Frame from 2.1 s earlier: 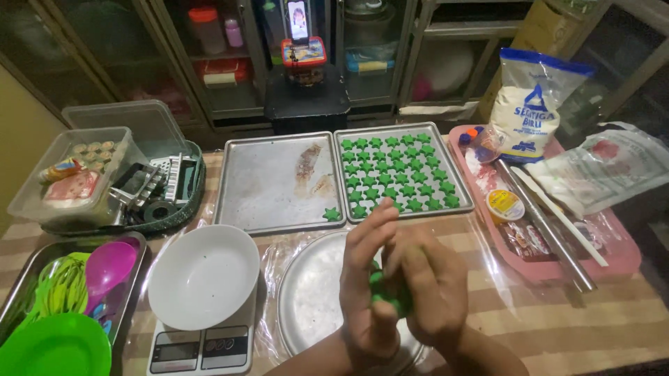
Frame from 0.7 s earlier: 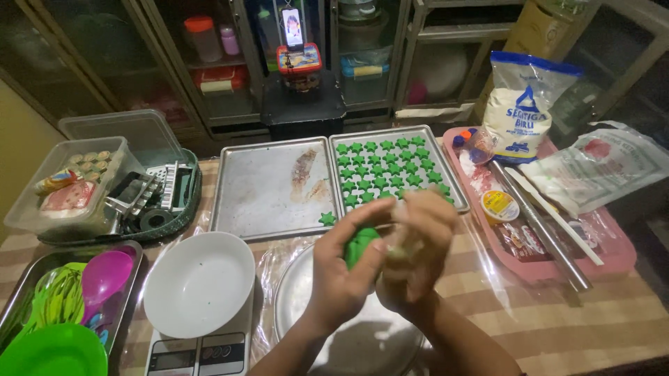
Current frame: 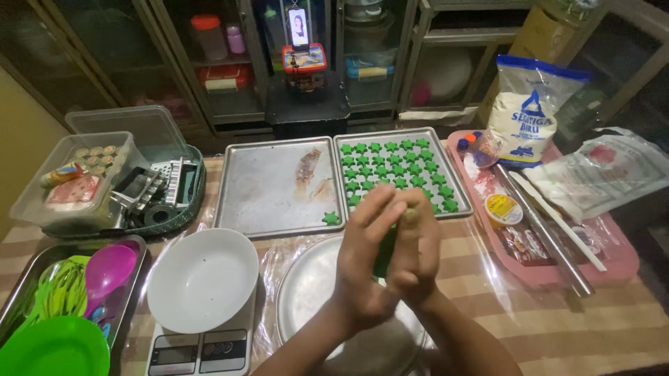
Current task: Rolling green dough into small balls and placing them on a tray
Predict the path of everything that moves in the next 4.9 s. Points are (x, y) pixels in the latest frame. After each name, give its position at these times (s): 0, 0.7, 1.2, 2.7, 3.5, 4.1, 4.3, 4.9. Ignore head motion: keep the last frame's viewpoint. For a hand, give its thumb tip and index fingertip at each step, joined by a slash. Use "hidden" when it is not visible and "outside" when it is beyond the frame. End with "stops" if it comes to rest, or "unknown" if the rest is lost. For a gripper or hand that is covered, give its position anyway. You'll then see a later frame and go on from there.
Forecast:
green dough ball: (385, 254) (280, 270) (222, 279) (296, 275) (320, 267) (315, 278) (311, 269) hidden
green dough ball: hidden (345, 280) (339, 280) hidden (377, 262) (372, 280) stops
left hand: (403, 268)/(391, 207) (231, 253)/(236, 240) (325, 291)/(353, 271) (304, 298)/(314, 251) (326, 244)/(336, 234) (322, 246)/(331, 231) (308, 238)/(317, 234) (298, 252)/(308, 225)
right hand: (404, 236)/(381, 215) (450, 230)/(426, 199) (436, 224)/(430, 220) (339, 312)/(327, 279) (367, 247)/(357, 246) (364, 258)/(346, 238) (356, 265)/(346, 246) (321, 263)/(304, 264)

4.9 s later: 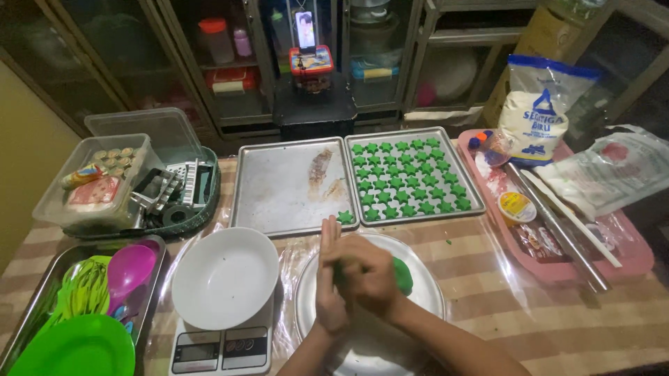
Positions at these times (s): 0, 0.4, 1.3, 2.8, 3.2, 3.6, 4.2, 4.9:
green dough ball: hidden hidden (359, 280) (333, 286) (338, 279) (343, 272) (353, 271) (359, 249)
left hand: (317, 250)/(326, 224) (356, 281)/(355, 245) (341, 273)/(348, 239) (312, 260)/(294, 227) (362, 269)/(353, 236) (359, 267)/(355, 264) (355, 279)/(350, 235) (365, 225)/(377, 230)
right hand: (345, 260)/(325, 262) (356, 257)/(362, 219) (365, 249)/(348, 263) (337, 266)/(315, 273) (364, 255)/(346, 258) (366, 259)/(352, 236) (357, 248)/(342, 234) (375, 229)/(382, 175)

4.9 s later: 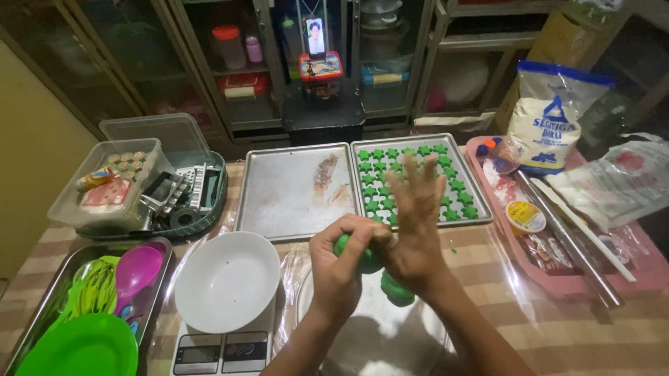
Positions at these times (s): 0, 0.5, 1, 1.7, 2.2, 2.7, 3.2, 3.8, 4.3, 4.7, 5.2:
green dough ball: (359, 253) (410, 236) (402, 279) (404, 247) (392, 240) (407, 232) (388, 254) (363, 255) (393, 249) (443, 213) (469, 277)
left hand: (366, 228)/(378, 233) (407, 229)/(417, 185) (452, 287)/(444, 264) (399, 292)/(379, 191) (383, 217)/(410, 203) (426, 257)/(439, 213) (322, 273)/(361, 166) (365, 226)/(376, 224) (395, 297)/(385, 190) (415, 232)/(417, 189) (415, 295)/(405, 278)
right hand: (375, 233)/(383, 178) (425, 217)/(442, 162) (474, 265)/(461, 223) (403, 279)/(417, 188) (385, 241)/(391, 206) (390, 253)/(397, 188) (396, 248)/(408, 202) (405, 251)/(420, 189) (403, 261)/(386, 206) (446, 187)/(434, 204) (453, 273)/(453, 249)

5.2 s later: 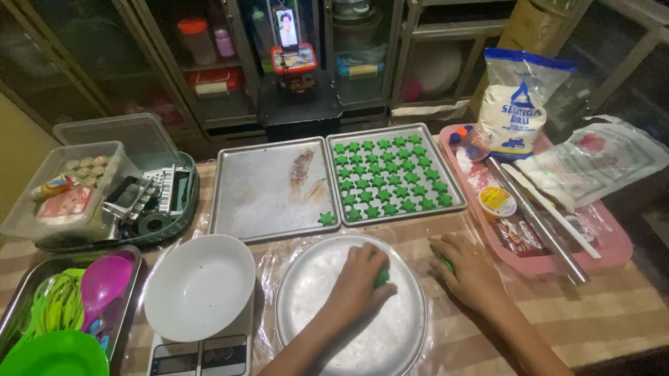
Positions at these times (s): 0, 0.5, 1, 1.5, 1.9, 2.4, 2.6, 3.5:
green dough ball: (379, 275) (372, 257) (354, 282) (361, 279) (373, 260) (342, 274) (351, 273) (404, 269)
left hand: (396, 288)/(385, 272) (362, 235)/(368, 232) (354, 286)/(353, 231) (355, 249)/(358, 259) (357, 231)/(366, 196) (316, 237)/(334, 214) (340, 250)/(366, 218) (433, 281)/(443, 249)
right hand: (433, 263)/(433, 240) (373, 220)/(347, 203) (367, 248)/(361, 205) (405, 279)/(393, 225) (406, 228)/(384, 260) (348, 249)/(339, 228) (352, 252)/(358, 199) (521, 268)/(498, 202)

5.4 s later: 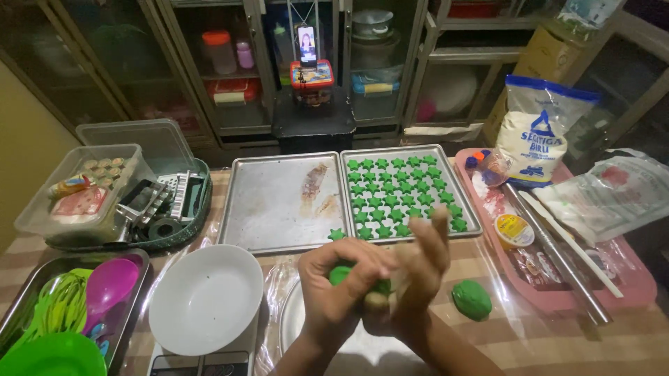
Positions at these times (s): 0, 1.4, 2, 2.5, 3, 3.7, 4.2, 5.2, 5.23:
green dough ball: (359, 281) (368, 269) (371, 263) (355, 257) (359, 271) (361, 291) (370, 266) (388, 258) (390, 260)
left hand: (373, 266)/(376, 273) (377, 253)/(377, 262) (362, 297)/(364, 212) (313, 251)/(309, 185) (385, 259)/(392, 263) (375, 272)/(379, 255) (368, 270)/(364, 196) (390, 250)/(364, 202) (393, 256)/(361, 206)
right hand: (376, 294)/(387, 247) (386, 240)/(390, 196) (360, 252)/(355, 190) (357, 242)/(358, 185) (375, 248)/(362, 193) (380, 229)/(347, 196) (375, 247)/(354, 193) (400, 236)/(389, 186) (404, 237)/(387, 189)

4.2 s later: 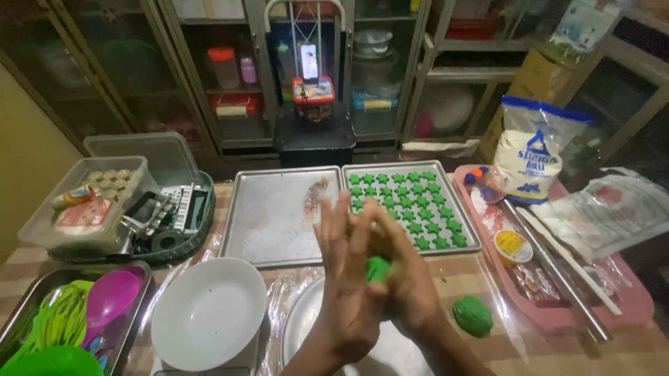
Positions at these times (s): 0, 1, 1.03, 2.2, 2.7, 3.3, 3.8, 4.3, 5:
green dough ball: (378, 280) (395, 272) (397, 274) (381, 286) (344, 290) (366, 306) (377, 313) (372, 318) (365, 325)
left hand: (381, 283)/(375, 211) (399, 265)/(372, 217) (401, 270)/(370, 221) (406, 271)/(404, 253) (327, 312)/(317, 217) outside/(314, 328) outside/(315, 332) stops
right hand: (387, 261)/(364, 208) (410, 251)/(399, 202) (414, 252)/(397, 204) (418, 287)/(423, 206) (350, 311)/(337, 238) (358, 286)/(351, 267) (361, 292)/(358, 264) (327, 310)/(321, 277) (560, 298)/(572, 295)

